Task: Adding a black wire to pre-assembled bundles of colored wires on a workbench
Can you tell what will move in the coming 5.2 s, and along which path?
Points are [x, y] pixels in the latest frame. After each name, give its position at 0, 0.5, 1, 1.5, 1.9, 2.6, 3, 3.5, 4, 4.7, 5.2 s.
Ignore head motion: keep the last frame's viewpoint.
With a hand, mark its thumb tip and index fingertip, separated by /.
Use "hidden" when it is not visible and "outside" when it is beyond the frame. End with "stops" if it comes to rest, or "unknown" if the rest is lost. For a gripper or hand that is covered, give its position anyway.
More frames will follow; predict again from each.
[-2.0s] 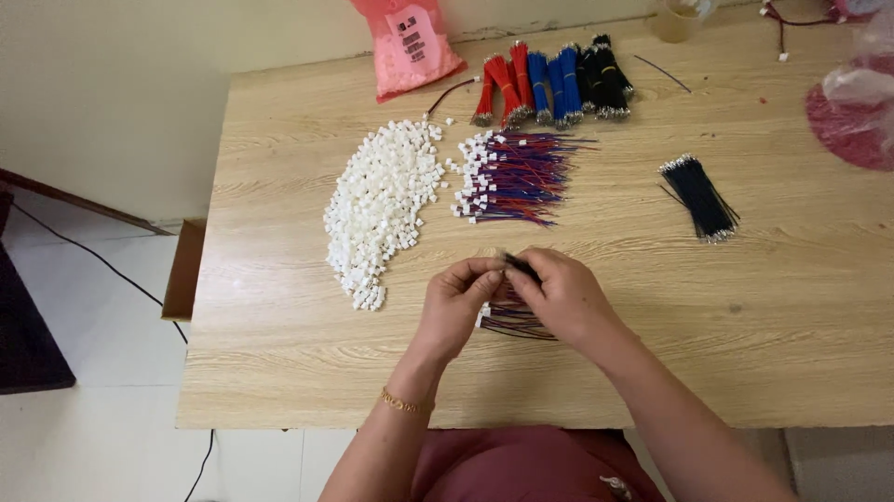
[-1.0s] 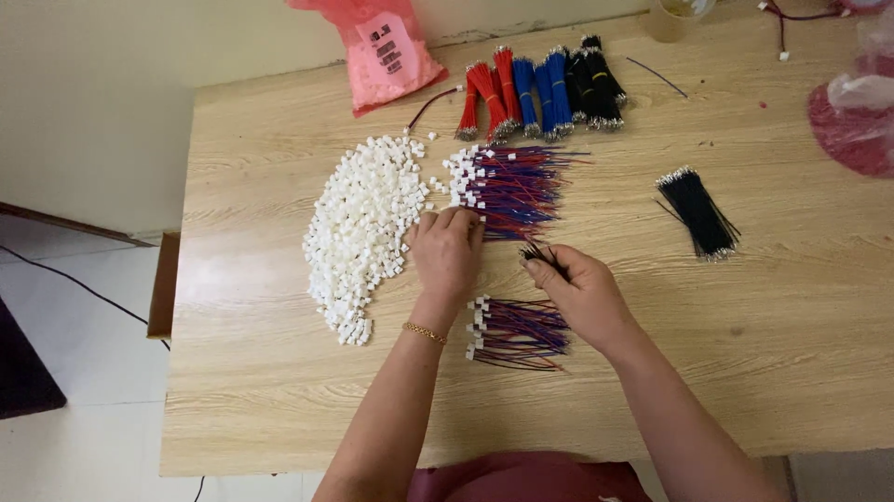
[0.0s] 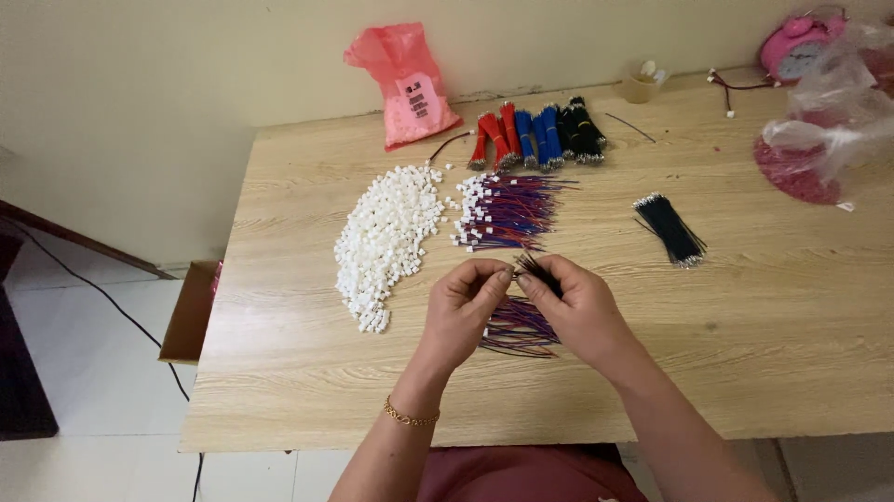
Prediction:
small bunch of black wires: [541, 275] [545, 273] [546, 274] [542, 275] [545, 275] [530, 275] [574, 225] [554, 236] [555, 243] [543, 264] [538, 274]
colored wires with white connector: [518, 273] [520, 278] [517, 275] [515, 289] [517, 290] [513, 297] [525, 285] hidden hidden hidden hidden
colored wires with white connector: hidden hidden hidden hidden hidden hidden hidden [513, 242] [518, 228] [518, 268] [513, 281]
left hand: [506, 273]/[509, 270] [506, 280]/[511, 276] [495, 275]/[501, 262] [495, 281]/[501, 273] [500, 283]/[507, 274] [507, 285]/[512, 278] [491, 272]/[490, 267] [493, 223]/[488, 217] [493, 218]/[500, 211] [506, 269]/[508, 261] [493, 281]/[496, 263]
right hand: [523, 276]/[518, 276] [522, 272]/[519, 277] [523, 275]/[526, 277] [523, 277]/[530, 273] [524, 278]/[528, 275] [518, 278]/[521, 277] [565, 229]/[559, 242] [546, 237]/[544, 246] [544, 245]/[543, 249] [523, 265]/[521, 261] [522, 278]/[525, 272]

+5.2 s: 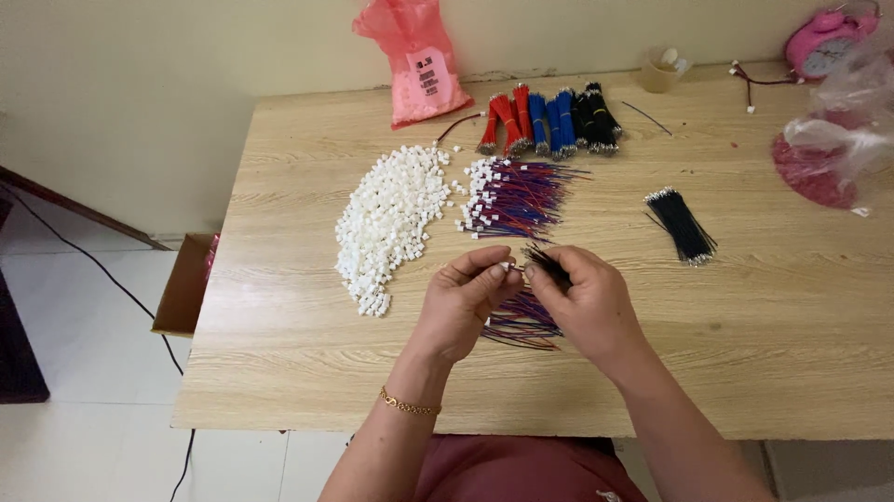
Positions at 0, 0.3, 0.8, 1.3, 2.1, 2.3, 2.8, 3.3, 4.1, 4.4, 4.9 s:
small bunch of black wires: [549, 266] [550, 267] [543, 268] [572, 235] [557, 226] [554, 230] [537, 268] [544, 263] [537, 264] [529, 265] [572, 216]
colored wires with white connector: hidden hidden hidden hidden [506, 208] [513, 215] [515, 268] [516, 269] [514, 277] [511, 283] hidden
left hand: [500, 270]/[504, 252] [503, 272]/[509, 255] [511, 272]/[514, 260] [498, 275]/[500, 268] [478, 193]/[475, 184] [479, 212]/[483, 201] [511, 266]/[509, 261] [500, 268]/[505, 259] [501, 271]/[504, 257] [505, 273]/[509, 264] [472, 223]/[472, 211]
right hand: [532, 269]/[535, 263] [534, 269]/[534, 263] [526, 271]/[533, 266] [561, 235]/[551, 248] [545, 228]/[543, 233] [541, 232]/[541, 239] [521, 273]/[518, 270] [525, 265]/[524, 263] [519, 268]/[527, 267] [517, 269]/[522, 266] [566, 221]/[555, 228]

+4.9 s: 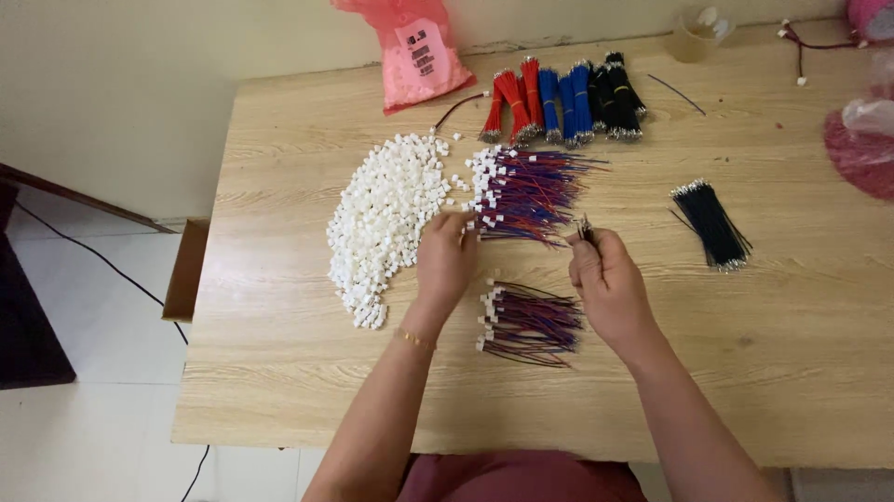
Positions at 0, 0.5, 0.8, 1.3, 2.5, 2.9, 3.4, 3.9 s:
small bunch of black wires: [588, 236] [563, 242] [557, 263] [543, 311] [537, 308] [536, 312] [578, 261] [572, 258]
colored wires with white connector: hidden [514, 219] [511, 239] [515, 311] [514, 318] [513, 326] [533, 295] hidden
left hand: [474, 232]/[474, 218] [480, 212]/[482, 203] [472, 241]/[484, 228] [503, 307]/[504, 296] [493, 310]/[502, 291] [503, 311]/[508, 296] [489, 299]/[498, 292] [493, 231]/[495, 219]
right hand: [581, 243]/[568, 248] [555, 245]/[551, 256] [541, 266]/[540, 272] [517, 316]/[516, 314] [522, 312]/[531, 307] [517, 318]/[526, 310] [571, 263]/[561, 272] [570, 259]/[564, 275]

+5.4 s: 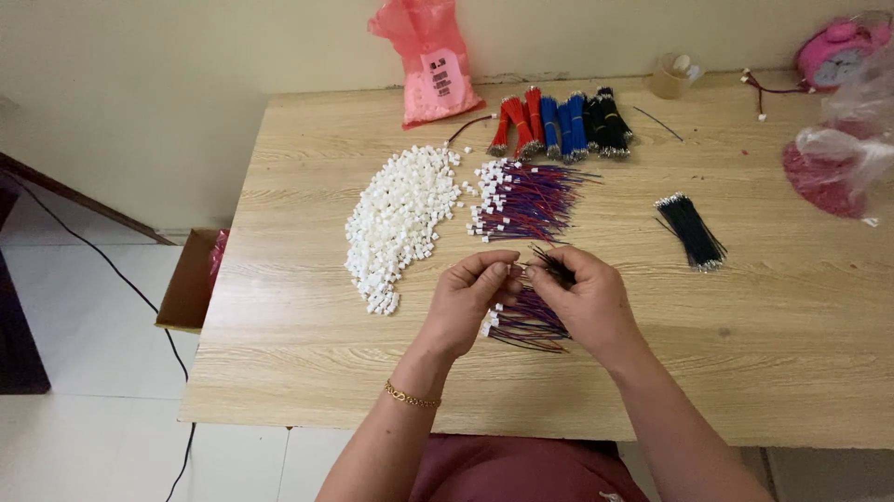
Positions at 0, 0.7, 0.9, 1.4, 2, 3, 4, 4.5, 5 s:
small bunch of black wires: [555, 268] [548, 268] [549, 271] [554, 261] [545, 251] [569, 240] [550, 268] stops
colored wires with white connector: hidden hidden hidden hidden hidden [535, 227] [533, 266] [531, 271] [528, 279]
left hand: [503, 265]/[515, 257] [510, 270]/[520, 263] [513, 270]/[522, 263] [513, 265]/[519, 259] [516, 267]/[518, 263] [507, 229]/[507, 219] [522, 258]/[523, 256] [513, 261]/[520, 257] [509, 261]/[523, 258]
right hand: [533, 270]/[536, 264] [533, 273]/[537, 270] [530, 275]/[534, 273] [539, 262]/[540, 259] [538, 249]/[542, 263] [555, 236]/[552, 242] [538, 268]/[532, 265] [540, 267]/[536, 264] [533, 270]/[537, 270]

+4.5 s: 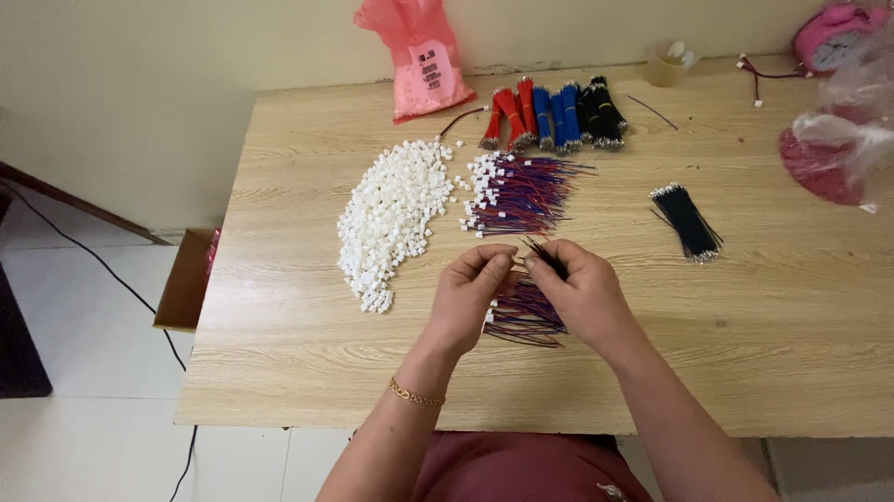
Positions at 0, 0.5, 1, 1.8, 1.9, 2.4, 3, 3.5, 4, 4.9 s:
small bunch of black wires: [549, 259] [544, 264] [539, 258] [551, 241] [572, 225] [566, 225] [561, 228] [550, 246] [553, 258] [550, 261]
colored wires with white connector: hidden hidden hidden hidden hidden [530, 216] [538, 205] [532, 243] [525, 260] [522, 276]
left hand: [504, 257]/[512, 253] [500, 257]/[514, 254] [509, 257]/[520, 257] [512, 259]/[515, 253] [506, 262]/[506, 260] [507, 213]/[493, 207] [513, 197]/[512, 191] [521, 237]/[522, 231] [508, 252]/[517, 249] [503, 249]/[513, 257]
right hand: [530, 262]/[527, 259] [523, 266]/[527, 266] [529, 266]/[535, 262] [548, 249]/[544, 257] [568, 223]/[559, 235] [561, 226]/[559, 236] [559, 231]/[554, 234] [543, 244]/[538, 243] [533, 258]/[532, 258] [532, 270]/[536, 262]

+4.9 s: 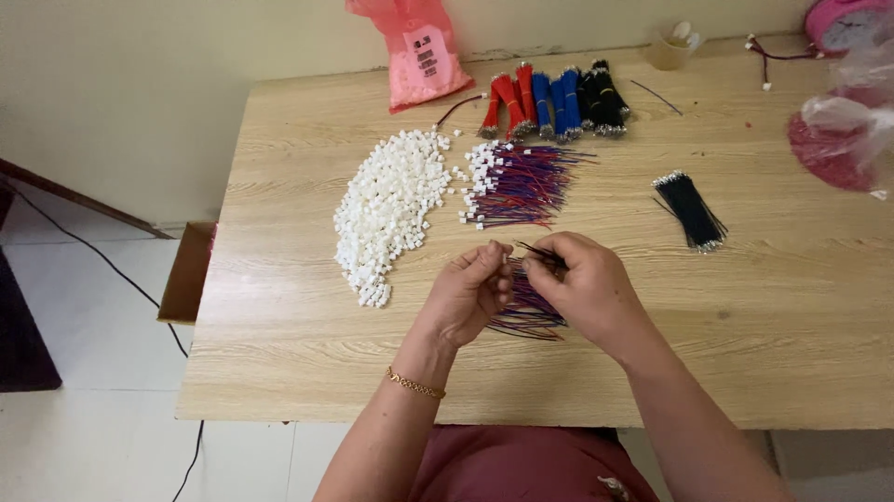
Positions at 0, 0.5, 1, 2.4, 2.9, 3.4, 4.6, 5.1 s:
small bunch of black wires: [545, 255] [545, 256] [538, 256] [546, 231] [545, 247] [547, 249] [544, 252] [526, 262]
colored wires with white connector: hidden hidden hidden [509, 216] [523, 240] [522, 248] [520, 259] [520, 278]
left hand: [497, 243]/[508, 251] [501, 241]/[514, 251] [511, 249]/[516, 259] [475, 209]/[480, 206] [512, 240]/[513, 231] [509, 247]/[513, 235] [504, 254]/[508, 239] [505, 272]/[508, 263]
right hand: [526, 265]/[531, 257] [529, 265]/[532, 259] [525, 262]/[530, 257] [543, 230]/[539, 232] [531, 243]/[526, 240] [526, 246]/[526, 245] [528, 253]/[534, 253] [524, 265]/[524, 271]

